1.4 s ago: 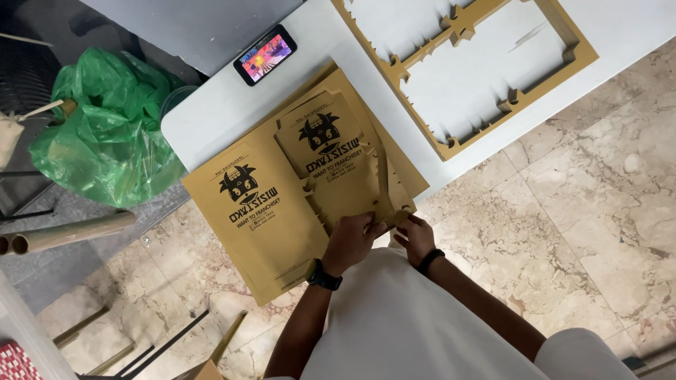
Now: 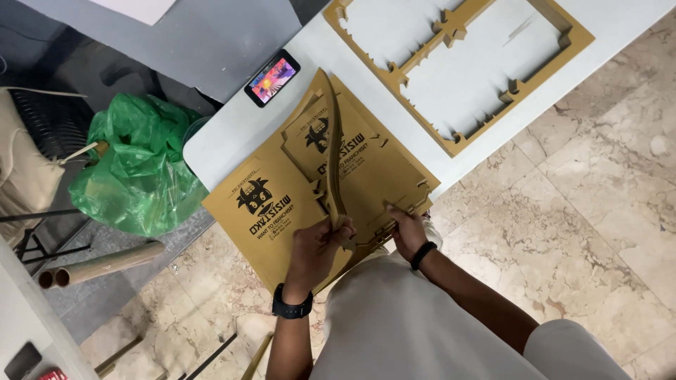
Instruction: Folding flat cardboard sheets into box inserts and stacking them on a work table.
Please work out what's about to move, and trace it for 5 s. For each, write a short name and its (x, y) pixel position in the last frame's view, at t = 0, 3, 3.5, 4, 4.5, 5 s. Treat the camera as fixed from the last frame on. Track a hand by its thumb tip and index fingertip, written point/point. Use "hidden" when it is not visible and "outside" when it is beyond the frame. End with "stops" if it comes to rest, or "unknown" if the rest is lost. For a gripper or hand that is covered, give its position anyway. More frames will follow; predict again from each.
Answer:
printed die-cut cardboard sheets: (312, 190) (300, 165) (300, 165) (311, 178) (323, 192) (321, 189)
bunch of printed cardboard box blanks: (361, 169) outside outside outside hidden hidden
right hand: (385, 202)/(394, 203) outside outside outside (403, 151)/(404, 156) (413, 151)/(414, 147)

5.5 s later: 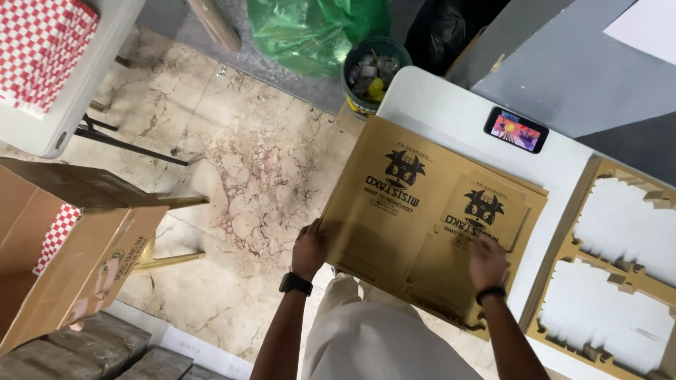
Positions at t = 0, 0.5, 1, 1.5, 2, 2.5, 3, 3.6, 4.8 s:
printed die-cut cardboard sheets: (431, 222) (430, 225) (431, 225) (434, 224) (440, 220) (441, 219) (443, 218) (444, 224) (405, 167)
left hand: (326, 235)/(319, 221) (328, 239)/(318, 222) (347, 220)/(341, 200) (434, 185)/(407, 144) (425, 185)/(405, 141) (421, 229)/(423, 175) (411, 241)/(422, 178) (410, 233)/(420, 182) (316, 132)/(305, 136)
right hand: (474, 245)/(480, 237) (433, 194)/(444, 194) (449, 185)/(457, 188) (449, 192)/(450, 202) (437, 192)/(444, 205) (451, 178)/(432, 182) (461, 188)/(444, 207) (455, 187)/(442, 185) (384, 164)/(385, 188)

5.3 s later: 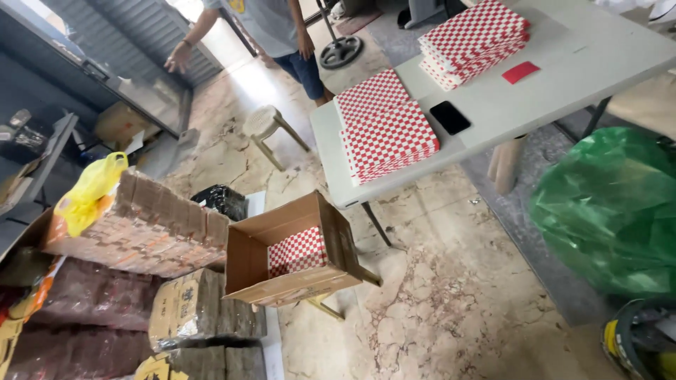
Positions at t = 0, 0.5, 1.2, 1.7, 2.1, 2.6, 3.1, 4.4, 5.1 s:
left hand: (490, 251)/(477, 255) (505, 272)/(489, 278) outside outside outside outside outside outside outside

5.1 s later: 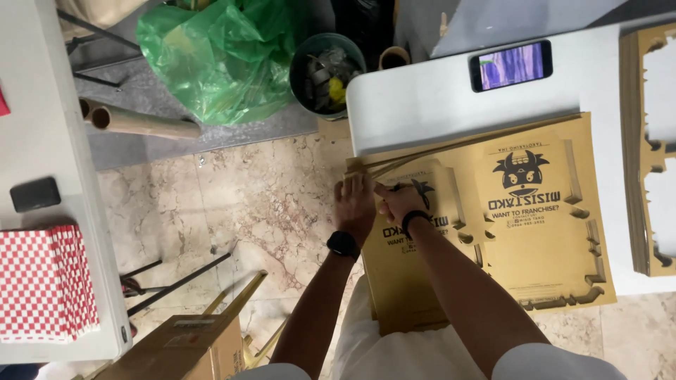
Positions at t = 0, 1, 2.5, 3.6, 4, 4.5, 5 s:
printed die-cut cardboard sheets: (481, 222) (469, 229) (466, 227) (470, 217) (471, 214) (470, 241) (471, 238)
left hand: (367, 187)/(366, 179) (362, 195)/(347, 181) (373, 195)/(353, 175) unknown

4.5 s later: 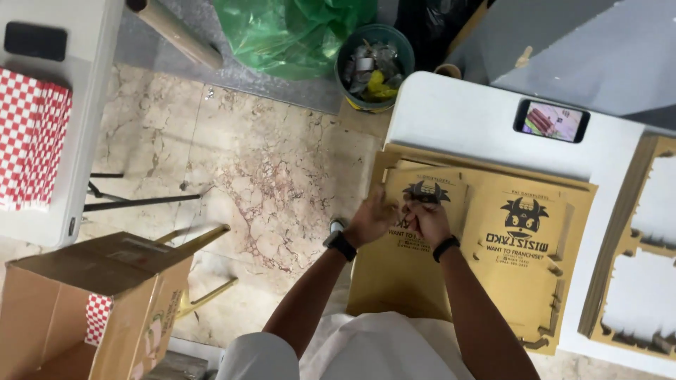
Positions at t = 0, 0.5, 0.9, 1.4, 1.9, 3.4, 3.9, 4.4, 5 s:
printed die-cut cardboard sheets: (467, 248) (468, 247) (462, 242) (466, 237) (476, 233) (472, 250) stops
left hand: (401, 209)/(393, 185) (393, 197)/(394, 212) (384, 189)/(380, 214) (385, 222)/(378, 236) (384, 196)/(373, 188) (368, 264)/(359, 259) (370, 277)/(364, 274) (364, 277)/(354, 277) (365, 285)/(356, 278)
right hand: (408, 204)/(407, 220) (381, 236)/(387, 248) (377, 234)/(388, 246) (382, 240)/(391, 253) (379, 226)/(392, 245) (379, 275)/(392, 291) (372, 266)/(387, 281) (384, 265)/(395, 281) (371, 296)/(385, 314)

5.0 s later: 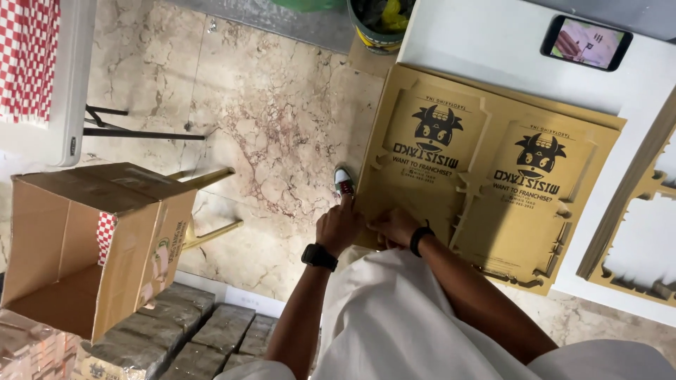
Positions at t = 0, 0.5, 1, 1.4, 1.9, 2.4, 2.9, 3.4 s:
printed die-cut cardboard sheets: (477, 179) (472, 178) (468, 180) (477, 182) (485, 186) (485, 186) (483, 183) (444, 171)
left hand: (360, 215)/(353, 209) (358, 215)/(351, 209) (366, 224)/(354, 219) (357, 229)/(347, 229) (376, 238)/(368, 232) (394, 236)/(384, 241) (394, 235)/(390, 243) (391, 235)/(388, 236)
right hand: (366, 224)/(378, 242) (365, 217)/(376, 233) (375, 223)/(384, 227) (375, 219)/(386, 232) (422, 213)/(425, 229) (414, 223)/(417, 236) (401, 240)/(413, 245) (395, 236)/(419, 241)

